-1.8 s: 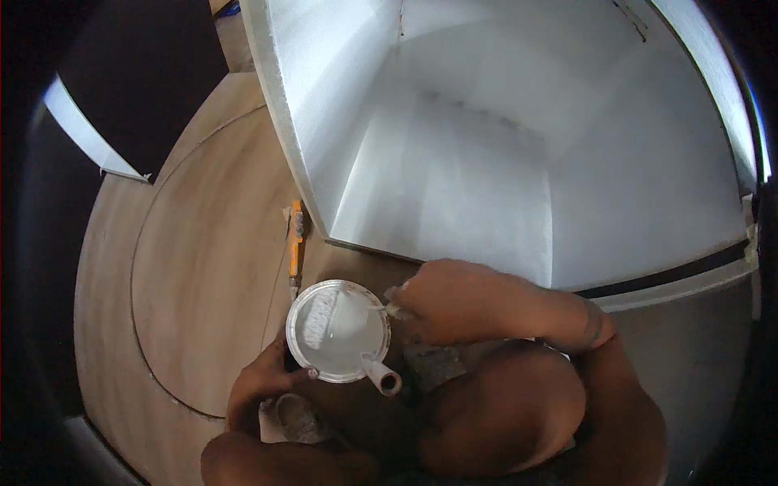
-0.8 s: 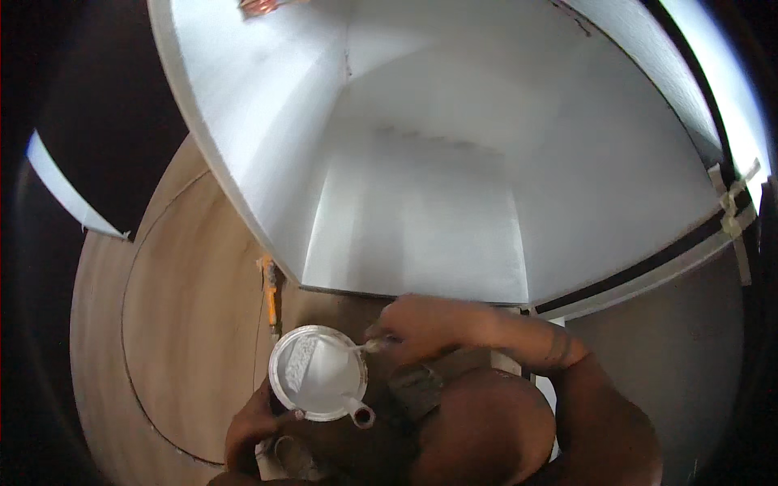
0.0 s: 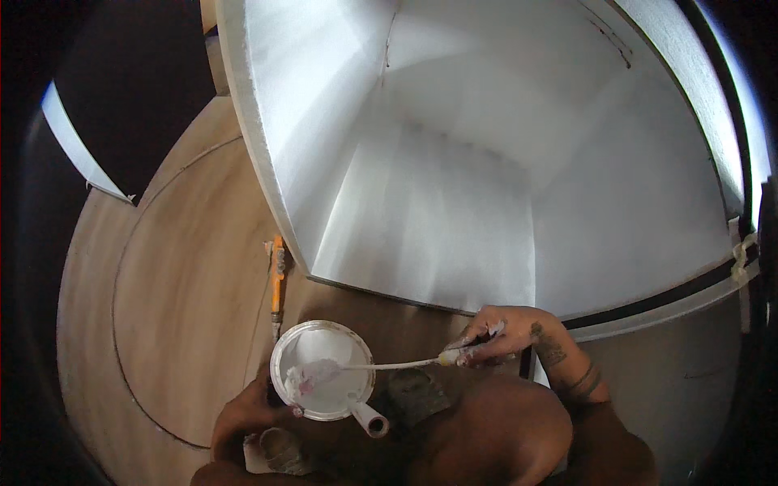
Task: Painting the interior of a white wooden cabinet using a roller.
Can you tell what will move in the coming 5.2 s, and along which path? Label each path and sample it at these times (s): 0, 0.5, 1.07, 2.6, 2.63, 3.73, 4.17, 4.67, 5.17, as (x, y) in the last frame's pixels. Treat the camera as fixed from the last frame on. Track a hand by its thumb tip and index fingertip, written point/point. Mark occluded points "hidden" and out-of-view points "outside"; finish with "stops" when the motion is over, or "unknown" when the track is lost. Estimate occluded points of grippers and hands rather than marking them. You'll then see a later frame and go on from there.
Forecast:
small paint roller: (389, 366) (464, 236) (488, 151) (471, 173) (460, 172) (439, 136) (401, 118) (434, 103) (530, 131)
right hand: (462, 362)/(449, 359) (531, 289)/(529, 263) (499, 173)/(503, 174) (477, 165)/(478, 169) (475, 166)/(476, 170) (451, 155)/(446, 157) (427, 133)/(423, 138) (473, 116)/(458, 112) (551, 152)/(543, 148)

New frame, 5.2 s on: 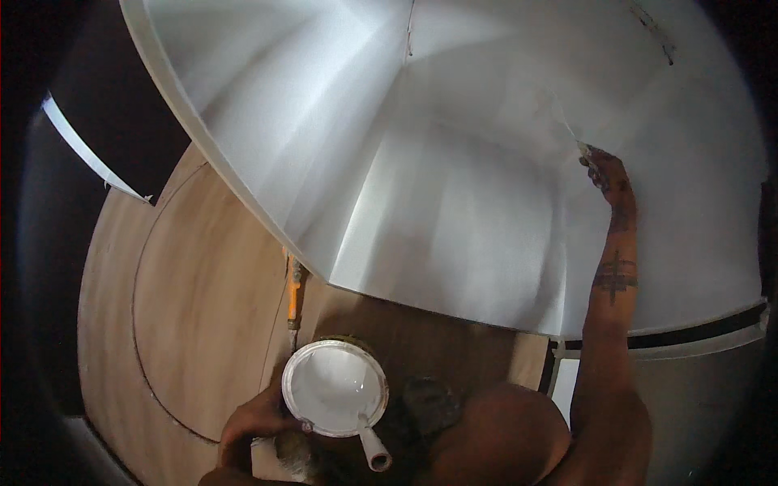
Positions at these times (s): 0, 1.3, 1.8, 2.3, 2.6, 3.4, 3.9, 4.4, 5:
small paint roller: (569, 129) (501, 136) (527, 154) (429, 83) (458, 45) (602, 137) (584, 206) (448, 371) (358, 377)
left hand: (308, 430)/(300, 372) (313, 420)/(311, 364) (304, 429)/(296, 376) (306, 428)/(294, 375) (307, 428)/(296, 374) (304, 428)/(295, 373) (309, 426)/(305, 373) (314, 427)/(310, 372) (312, 406)/(314, 354)
right hand: (591, 154)/(582, 148) (547, 140)/(547, 148) (527, 147)/(531, 150) (411, 112)/(420, 115) (471, 75)/(461, 71) (577, 168)/(593, 154) (560, 234)/(565, 219) (522, 426)/(520, 400) (402, 410)/(394, 388)

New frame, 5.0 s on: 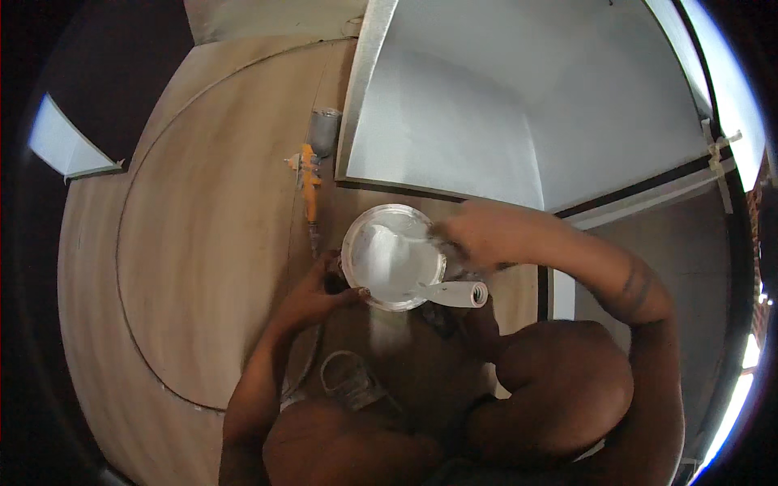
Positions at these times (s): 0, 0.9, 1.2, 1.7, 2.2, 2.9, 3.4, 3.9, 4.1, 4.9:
small paint roller: (413, 241) (421, 241) (419, 238) (434, 239) (437, 238) (473, 249) (477, 255) (487, 227) (529, 179) (662, 103)
open can of white paint: (393, 260) (390, 259) (389, 257) (390, 256) (392, 256) (390, 255) (391, 258) (399, 257) (397, 256) (412, 250)
left hand: (369, 296)/(347, 252) (362, 292)/(342, 257) (354, 292)/(343, 252) (356, 290)/(338, 252) (370, 298)/(349, 268) (366, 301)/(342, 263) (376, 303)/(344, 261) (381, 302)/(351, 257) (382, 301)/(356, 255) (384, 223)/(376, 215)
right hand: (465, 256)/(449, 242) (469, 261)/(458, 249) (460, 262)/(460, 254) (480, 262)/(458, 245) (484, 243)/(459, 229) (534, 263)/(526, 266) (531, 272)/(519, 274) (543, 249)/(543, 224) (551, 228)/(557, 213) (675, 144)/(683, 119)

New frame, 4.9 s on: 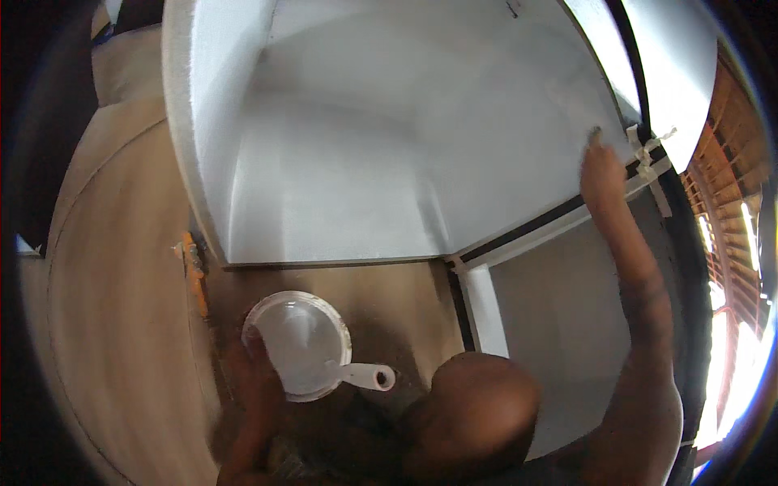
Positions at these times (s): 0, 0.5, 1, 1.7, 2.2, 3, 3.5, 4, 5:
small paint roller: (580, 115) (619, 158) (553, 65) (627, 173) (589, 122) (595, 188) (512, 44) (580, 209) (543, 211)
right hand: (598, 158)/(606, 129) (637, 216)/(646, 181) (564, 84)/(566, 86) (639, 231)/(653, 208) (596, 156)/(600, 147) (597, 234)/(607, 224) (512, 72)/(513, 72) (582, 263)/(596, 250) (546, 265)/(555, 253)

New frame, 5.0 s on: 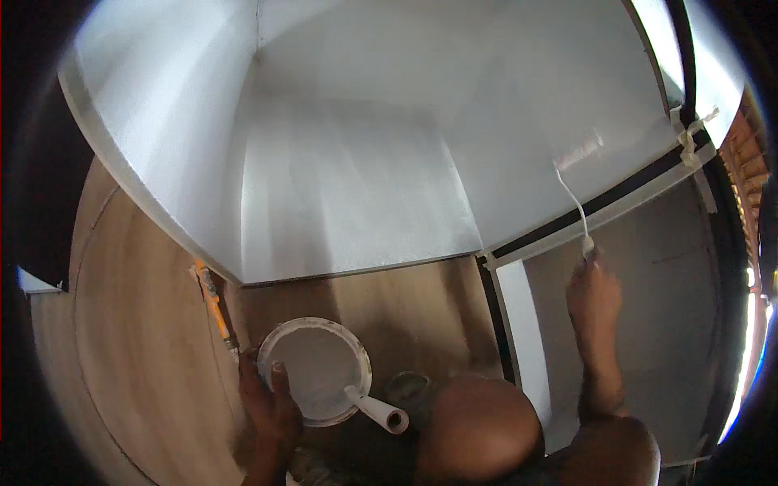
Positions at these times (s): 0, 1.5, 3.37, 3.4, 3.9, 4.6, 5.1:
small paint roller: (576, 204) (504, 202) (634, 166) (637, 163) (632, 172) (589, 177) (534, 203)
left hand: (276, 366)/(265, 347) (265, 361)/(263, 347) stops
right hand: (581, 265)/(591, 251) (461, 244)/(453, 249) (590, 198)/(572, 205) (596, 194)/(577, 201) (594, 203)/(573, 207) (551, 201)/(535, 205) (497, 230)/(484, 234)

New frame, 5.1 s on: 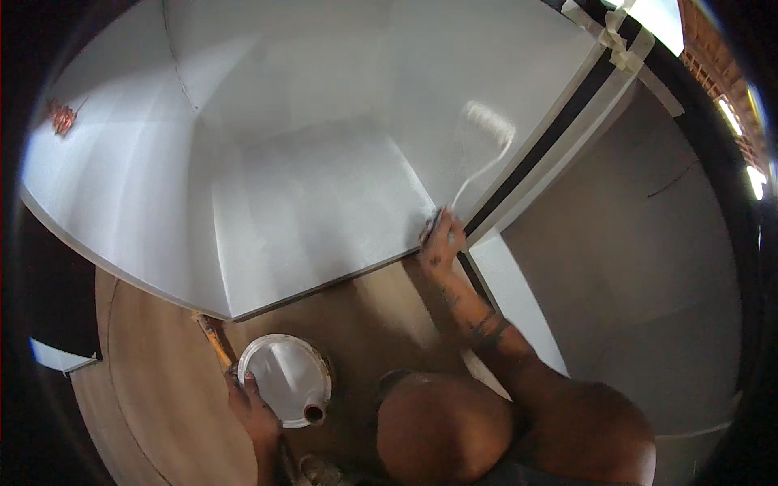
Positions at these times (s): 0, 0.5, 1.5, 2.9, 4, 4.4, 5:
small paint roller: (477, 173) (472, 213) (434, 255) (414, 286) (410, 290) (421, 287) (494, 132)
open can of white paint: (286, 380) (284, 383) (337, 377) stops
left hand: (247, 378)/(247, 368) (245, 377)/(247, 369) (235, 345)/(224, 305) (556, 120)/(532, 73) (547, 96)/(519, 53) (523, 100)/(517, 95) (229, 204)/(236, 222)
right hand: (445, 211)/(434, 220) (441, 247)/(431, 258) (431, 302)/(425, 308) (426, 328)/(422, 332) (424, 329)/(420, 333) (426, 319)/(421, 324) (456, 176)/(448, 182)

